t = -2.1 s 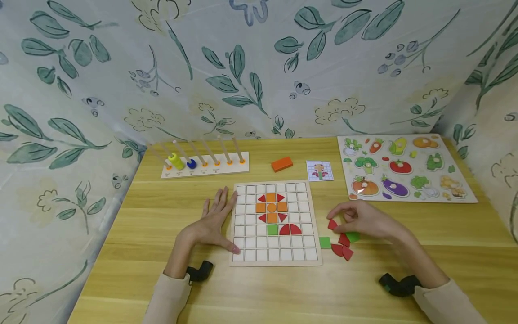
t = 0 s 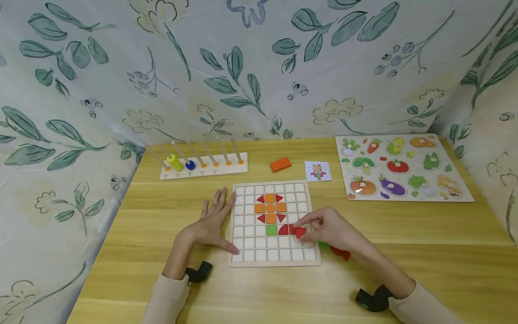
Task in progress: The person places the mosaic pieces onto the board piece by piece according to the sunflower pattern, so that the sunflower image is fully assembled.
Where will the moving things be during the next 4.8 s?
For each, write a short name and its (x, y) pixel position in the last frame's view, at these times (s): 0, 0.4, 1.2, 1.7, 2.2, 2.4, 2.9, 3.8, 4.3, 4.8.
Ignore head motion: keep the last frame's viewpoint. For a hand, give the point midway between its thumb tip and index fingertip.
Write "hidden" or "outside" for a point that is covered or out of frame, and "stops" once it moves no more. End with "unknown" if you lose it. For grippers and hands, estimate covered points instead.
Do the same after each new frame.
red quarter-circle mosaic piece: (300, 232) (285, 242) stops
green square mosaic piece: (352, 236) (352, 236) (352, 236) (352, 236) (352, 236) (351, 235) (346, 230) (306, 231) (274, 242) (273, 243)
right hand: (301, 235) (286, 244) (285, 242) (301, 234) (350, 235) (354, 237) (352, 230) (311, 234) (278, 246) (278, 245)

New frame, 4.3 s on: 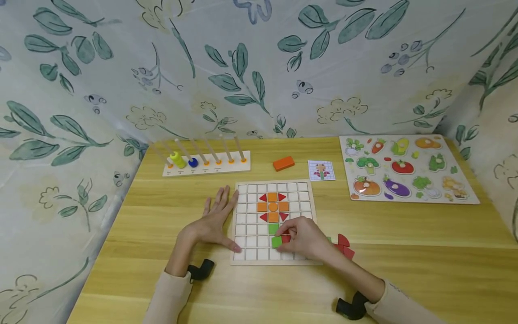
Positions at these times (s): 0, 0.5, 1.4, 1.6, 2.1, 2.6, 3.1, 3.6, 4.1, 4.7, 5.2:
green square mosaic piece: (329, 239) (329, 239) (329, 239) (329, 239) (329, 239) (329, 239) (331, 230) (331, 228) (329, 224) (281, 253) (278, 256)
right hand: (280, 245) (281, 244) (278, 244) (278, 244) (280, 243) (326, 232) (336, 229) (339, 230) (337, 228) (288, 257) (283, 260)

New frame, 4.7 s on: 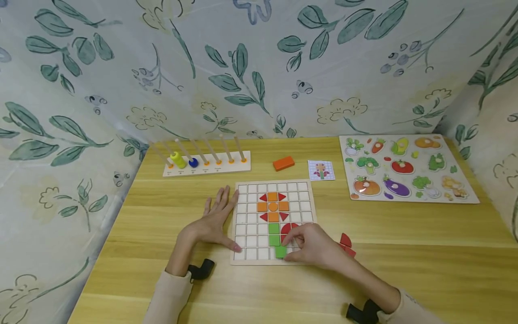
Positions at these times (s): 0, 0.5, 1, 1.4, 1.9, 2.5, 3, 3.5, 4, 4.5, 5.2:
red quarter-circle mosaic piece: (346, 240) (346, 240) (346, 240) (346, 240) (346, 240) (346, 240) (339, 233) (333, 227) (333, 228) (322, 222) (263, 229)
right hand: (288, 256) (283, 259) (280, 258) (279, 257) (282, 253) (348, 232) (346, 229) (338, 226) (335, 229) (324, 225) (264, 232)

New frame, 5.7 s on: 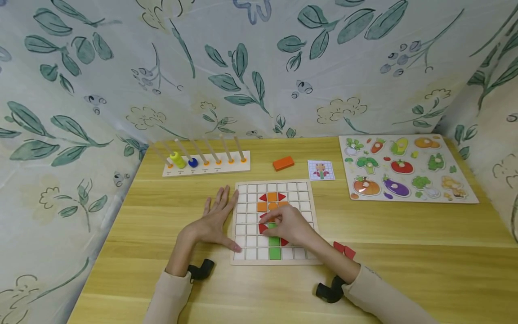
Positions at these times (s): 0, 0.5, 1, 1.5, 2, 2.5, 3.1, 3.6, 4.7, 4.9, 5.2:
red quarter-circle mosaic piece: (338, 248) (338, 248) (338, 248) (338, 248) (338, 249) (338, 247) (331, 235) (329, 235) (302, 213) (281, 217) (253, 228)
right hand: (264, 231) (263, 231) (263, 231) (295, 229) (339, 242) (337, 240) (334, 232) (334, 234) (307, 215) (285, 220) (257, 230)

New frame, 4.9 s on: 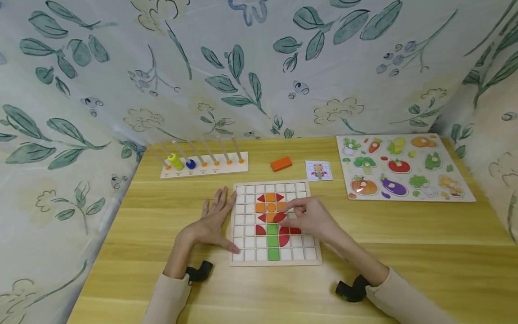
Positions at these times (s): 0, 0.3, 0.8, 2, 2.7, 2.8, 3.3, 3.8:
red quarter-circle mosaic piece: (279, 218) (251, 229) stops
red quarter-circle mosaic piece: (348, 253) (348, 253) (348, 253) (348, 253) (348, 253) (348, 254) (336, 228) (332, 227)
right hand: (283, 220) (255, 231) (254, 232) (262, 226) (341, 236) (346, 243) (341, 227) (338, 228)

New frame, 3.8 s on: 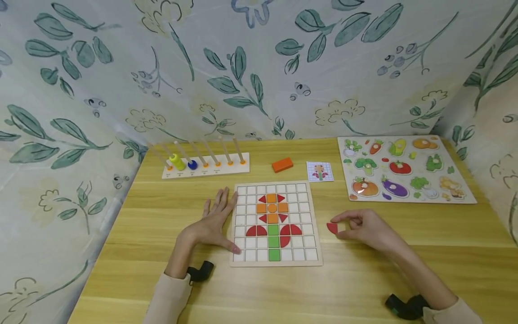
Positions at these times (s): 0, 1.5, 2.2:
red quarter-circle mosaic piece: (333, 228) (261, 242) (262, 241)
right hand: (338, 229) (265, 247) (265, 245)

